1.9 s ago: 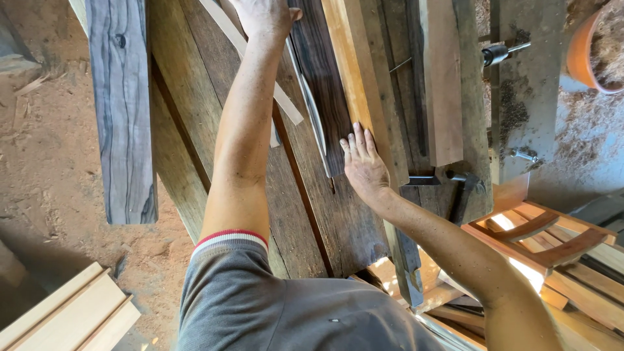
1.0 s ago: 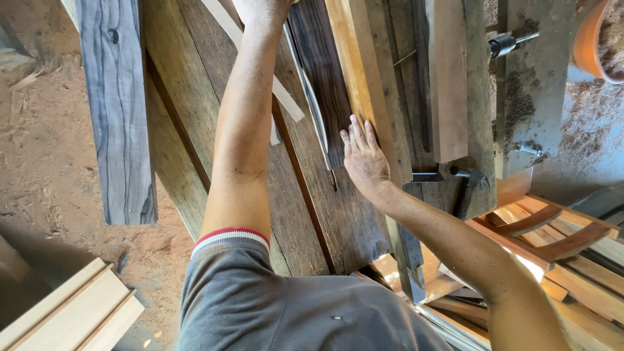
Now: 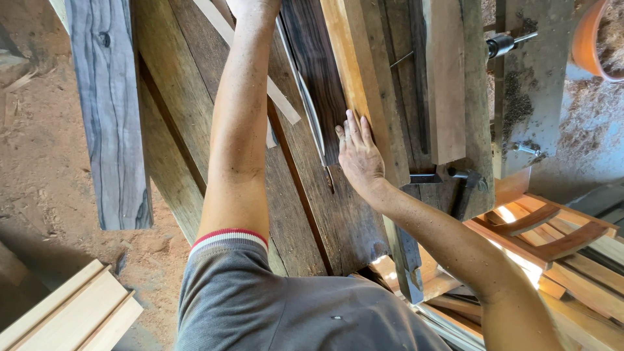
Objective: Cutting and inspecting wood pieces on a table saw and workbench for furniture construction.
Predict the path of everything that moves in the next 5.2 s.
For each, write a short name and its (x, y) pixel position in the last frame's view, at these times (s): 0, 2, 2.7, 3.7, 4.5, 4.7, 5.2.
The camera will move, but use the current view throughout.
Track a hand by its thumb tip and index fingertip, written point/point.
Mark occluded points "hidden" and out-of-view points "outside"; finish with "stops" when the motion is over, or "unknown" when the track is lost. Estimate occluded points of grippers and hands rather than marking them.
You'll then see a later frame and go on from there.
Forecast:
dark striped wooden board: (314, 70) (312, 59) (283, 11) outside outside outside (336, 11)
thin dark wood strip: (297, 83) (293, 80) (212, 1) stops
left hand: (264, 45)/(240, 36) outside (239, 118)/(224, 106) (242, 183)/(232, 174) (237, 182)/(230, 175) (238, 182)/(231, 176) (269, 169)/(277, 149)
right hand: (356, 147)/(340, 126) (347, 138)/(337, 116) (312, 71)/(313, 45) outside outside outside (422, 173)/(415, 148)

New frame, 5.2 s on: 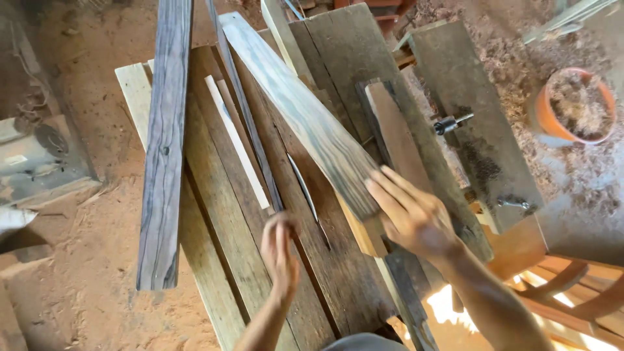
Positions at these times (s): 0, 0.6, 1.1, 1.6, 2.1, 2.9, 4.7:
dark striped wooden board: (297, 112) (392, 197) (425, 203) (423, 173) (422, 185) (504, 343) (504, 343)
gray grained board with a knot: (166, 141) (166, 141) (166, 141) (166, 141) (151, 161) (198, 200) (389, 347)
left hand: (280, 224)/(287, 211) (391, 211)/(374, 187) (449, 247)/(439, 235) (404, 342)/(404, 344) (186, 271)/(125, 269) (275, 318)/(265, 318) (374, 311)/(344, 303)
right hand: (380, 197)/(365, 178) outside/(465, 335) (452, 323)/(486, 286) (442, 286)/(467, 255) (451, 298)/(462, 283) outside outside

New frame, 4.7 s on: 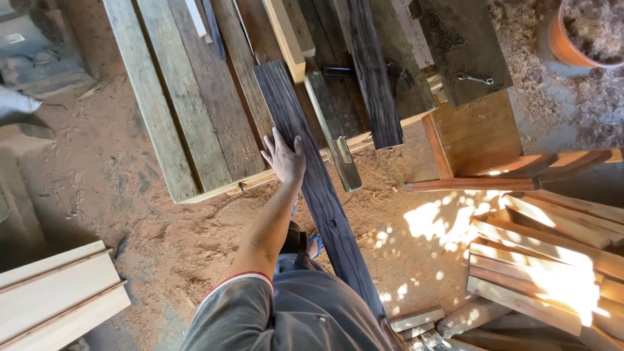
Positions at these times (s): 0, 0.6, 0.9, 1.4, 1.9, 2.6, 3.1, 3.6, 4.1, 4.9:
gray grained board with a knot: (324, 205) (324, 185) (327, 184) (320, 186) (321, 192) (337, 225) (227, 98) (361, 178) (347, 242) (333, 221)
left hand: (298, 137)/(272, 129) (304, 123)/(279, 115) (304, 121)/(279, 112) (324, 256)/(332, 236) (312, 223)/(305, 207) (307, 193)/(314, 194) (268, 158)/(273, 158) (328, 208)/(302, 206) (362, 265)/(344, 237) (344, 181)/(335, 165)
right hand: (406, 338)/(399, 334) (389, 309)/(376, 312) (374, 316)/(373, 313) (372, 325)/(372, 319) (382, 339)/(389, 339) outside/(429, 345) (433, 307)/(459, 305) (511, 322)/(531, 320) (466, 328)/(466, 314) (398, 336)/(390, 327)

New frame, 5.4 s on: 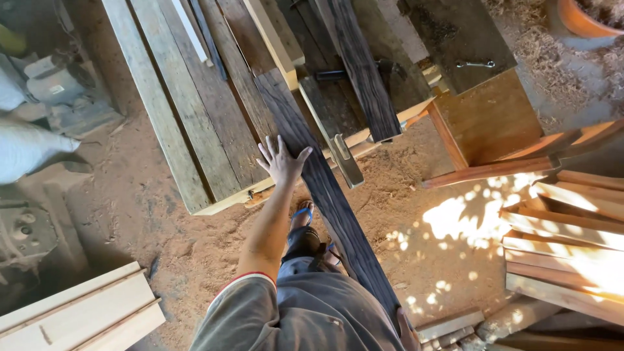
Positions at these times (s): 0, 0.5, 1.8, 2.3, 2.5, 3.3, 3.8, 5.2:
gray grained board with a knot: (328, 197) (326, 191) (322, 186) (321, 182) (320, 180) (318, 173) (314, 166) (305, 149)
left hand: (312, 150)/(277, 136) (310, 143)/(277, 130) (306, 135)/(273, 123) (304, 132)/(272, 120) (304, 130)/(272, 118) (301, 123)/(269, 112) (303, 126)/(271, 118) (307, 125)/(273, 120)
right hand: (411, 332)/(403, 327) (397, 327)/(393, 337) (393, 303)/(389, 326) (393, 300)/(387, 325) (395, 301)/(389, 326) (389, 292)/(385, 316) (383, 284)/(375, 296) (366, 263)/(364, 281)

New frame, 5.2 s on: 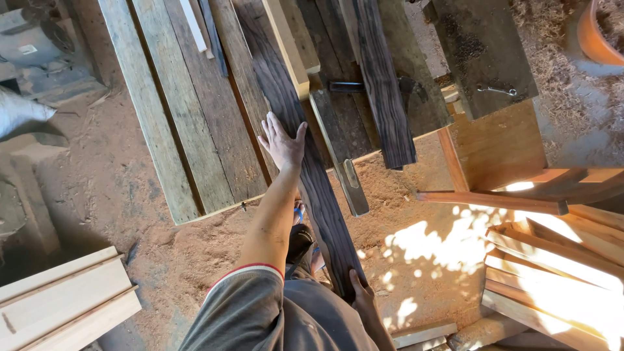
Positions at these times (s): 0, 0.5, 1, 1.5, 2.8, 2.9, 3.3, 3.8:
gray grained board with a knot: (300, 148) (298, 140) (297, 132) (297, 129) (290, 118) (290, 115) (290, 108) (287, 99)
left hand: (305, 124)/(268, 114) (303, 114)/(266, 105) (301, 107)/(264, 97) (301, 106)/(264, 96) (306, 132)/(272, 123) (306, 130)/(272, 121) (305, 123)/(271, 114) (303, 113)/(268, 104)
right hand: (352, 272)/(348, 288) (351, 261)/(342, 265) (349, 253)/(339, 258) (347, 250)/(338, 253) (345, 244)/(336, 250) (344, 242)/(335, 249) (342, 235)/(332, 249) (340, 225)/(330, 239)

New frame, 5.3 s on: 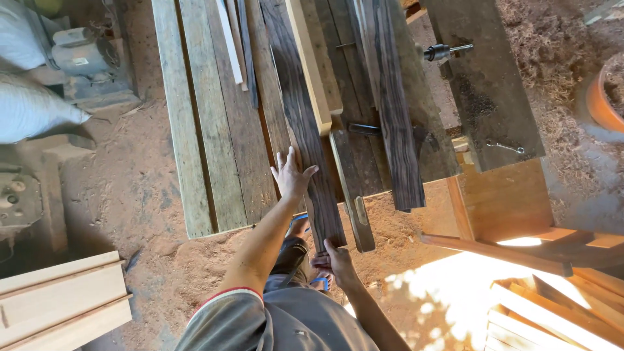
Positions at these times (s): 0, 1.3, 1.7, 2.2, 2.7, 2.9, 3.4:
gray grained board with a knot: (301, 115) (299, 110) (296, 107) (294, 101) (293, 95) (292, 93) (293, 88)
left hand: (318, 168)/(289, 146) (314, 152)/(286, 130) (316, 174)/(289, 152) (314, 169)/(289, 147) (311, 159)/(286, 138) (311, 155)/(285, 135) (310, 151)/(284, 130)
right hand: (327, 240)/(317, 255) (324, 222)/(314, 237) (321, 219)/(312, 234) (318, 213)/(310, 227) (316, 203)/(306, 218) (315, 199)/(306, 214) (314, 194)/(305, 208)

